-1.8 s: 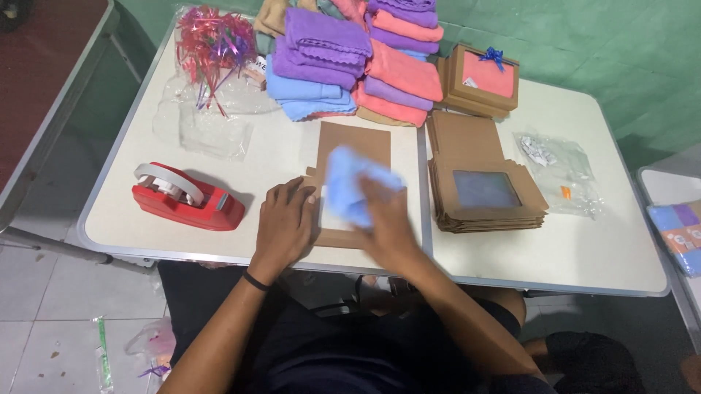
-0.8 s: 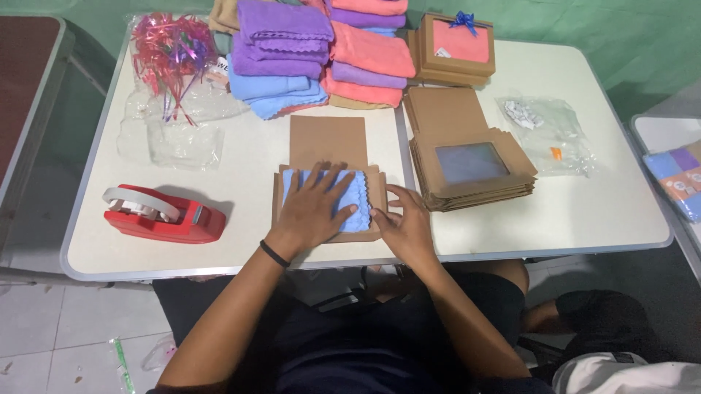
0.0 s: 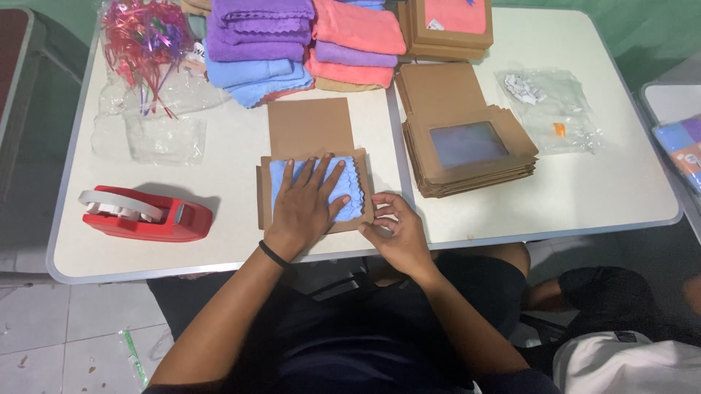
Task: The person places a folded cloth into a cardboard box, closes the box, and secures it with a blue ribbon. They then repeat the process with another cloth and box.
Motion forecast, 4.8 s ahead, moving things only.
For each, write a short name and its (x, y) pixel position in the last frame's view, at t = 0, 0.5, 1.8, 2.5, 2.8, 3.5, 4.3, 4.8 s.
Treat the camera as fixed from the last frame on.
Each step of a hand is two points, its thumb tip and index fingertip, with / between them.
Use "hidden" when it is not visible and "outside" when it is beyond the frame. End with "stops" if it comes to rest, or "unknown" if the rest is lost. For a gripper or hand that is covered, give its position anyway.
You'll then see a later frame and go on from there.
brown cardboard window box: (314, 183) (314, 182) (311, 180) (312, 179) (311, 181) (302, 182) stops
left hand: (350, 196)/(342, 166) (348, 203)/(344, 177) (350, 217)/(356, 212) (347, 203)/(352, 198) (252, 211)/(242, 202) (268, 237)/(264, 209) (265, 222)/(260, 206) (272, 208)/(268, 203)
right hand: (361, 229)/(375, 199) (361, 225)/(379, 209) (353, 223)/(364, 199) (357, 218)/(358, 209) (356, 218)/(358, 212) (354, 218)/(358, 215) stops

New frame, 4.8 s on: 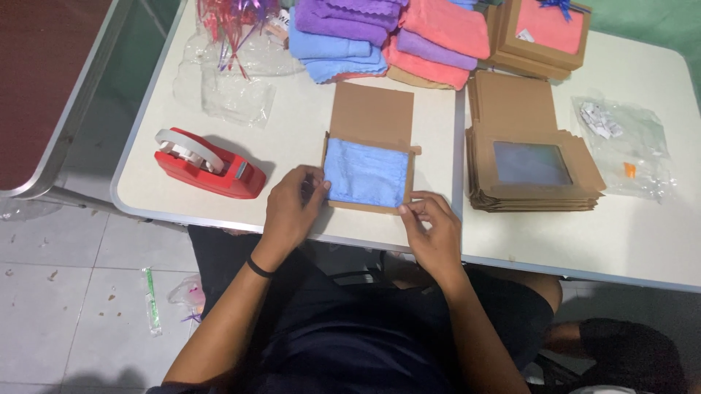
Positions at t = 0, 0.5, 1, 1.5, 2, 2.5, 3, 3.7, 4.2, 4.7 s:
folded light blue cloth: (366, 173) (366, 173) (368, 182) (367, 189) (368, 195) (368, 195) (366, 202) (375, 207) (365, 204) (365, 204)
brown cardboard window box: (368, 166) (370, 168) (370, 170) (370, 176) (370, 182) (370, 188) (371, 178) stops
left hand: (327, 183)/(323, 178) (334, 165)/(319, 150) (339, 165)/(329, 137) (327, 162)/(328, 145) (327, 160)/(328, 149) (328, 163)/(337, 147) (318, 180)/(342, 158) (338, 198)/(343, 177) (346, 218)/(345, 186) (344, 213)/(346, 185)
right hand: (401, 206)/(405, 210) (419, 172)/(424, 166) (407, 175)/(418, 151) (409, 175)/(414, 158) (409, 178)/(415, 161) (412, 191)/(412, 156) (419, 194)/(412, 164) (418, 197)/(409, 181) (399, 215)/(400, 192) (397, 209)/(401, 188)

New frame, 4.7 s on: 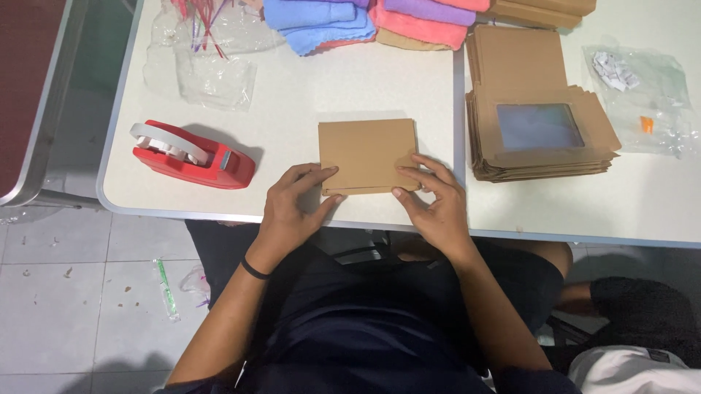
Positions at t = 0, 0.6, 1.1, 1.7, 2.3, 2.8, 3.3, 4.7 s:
folded light blue cloth: (355, 190) (355, 190) (355, 190) (355, 190) (370, 183) hidden hidden hidden
left hand: (337, 198)/(336, 168) (337, 199)/(342, 164) (333, 189)/(336, 163) (330, 185)/(335, 157) (337, 180)/(341, 164) (351, 193)/(346, 167) (342, 187)/(338, 167) (347, 127)/(317, 108)

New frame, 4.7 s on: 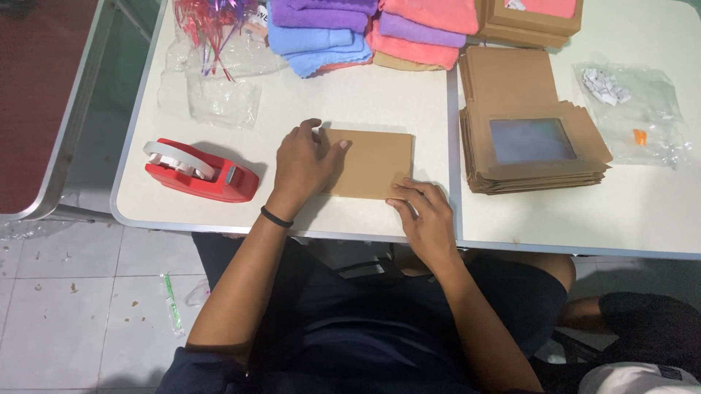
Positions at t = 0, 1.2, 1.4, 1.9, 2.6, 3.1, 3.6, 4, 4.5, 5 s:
left hand: (344, 141)/(316, 124) (323, 141)/(337, 122) (322, 135)/(327, 118) (324, 128)/(331, 122) (334, 145)/(329, 128) (337, 151)/(336, 130) (328, 165)/(334, 130) (331, 172)/(331, 131) (331, 178)/(333, 132) (332, 185)/(335, 133)
right hand: (388, 198)/(391, 190) (394, 196)/(419, 165) (395, 196)/(425, 162) (394, 196)/(425, 160) (393, 195)/(401, 165) (394, 195)/(433, 155) (392, 196)/(424, 157) stops

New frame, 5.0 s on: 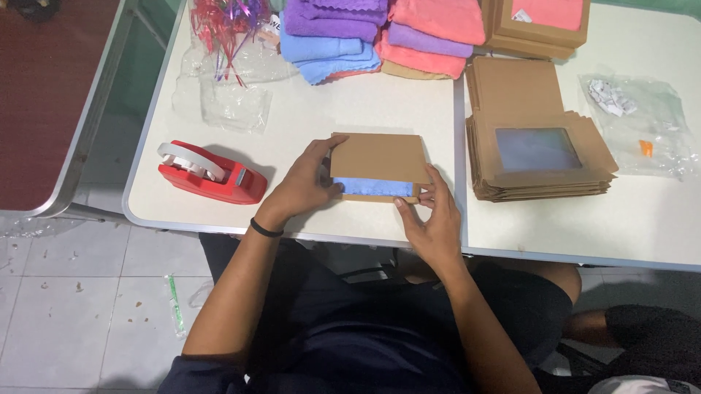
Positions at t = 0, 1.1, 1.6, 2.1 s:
left hand: (340, 189)/(344, 139) (352, 200)/(353, 180) (353, 200)/(351, 182) (345, 198)/(345, 177)
right hand: (398, 200)/(429, 167) (400, 197)/(405, 176) (397, 196)/(401, 177) (399, 202)/(399, 187)

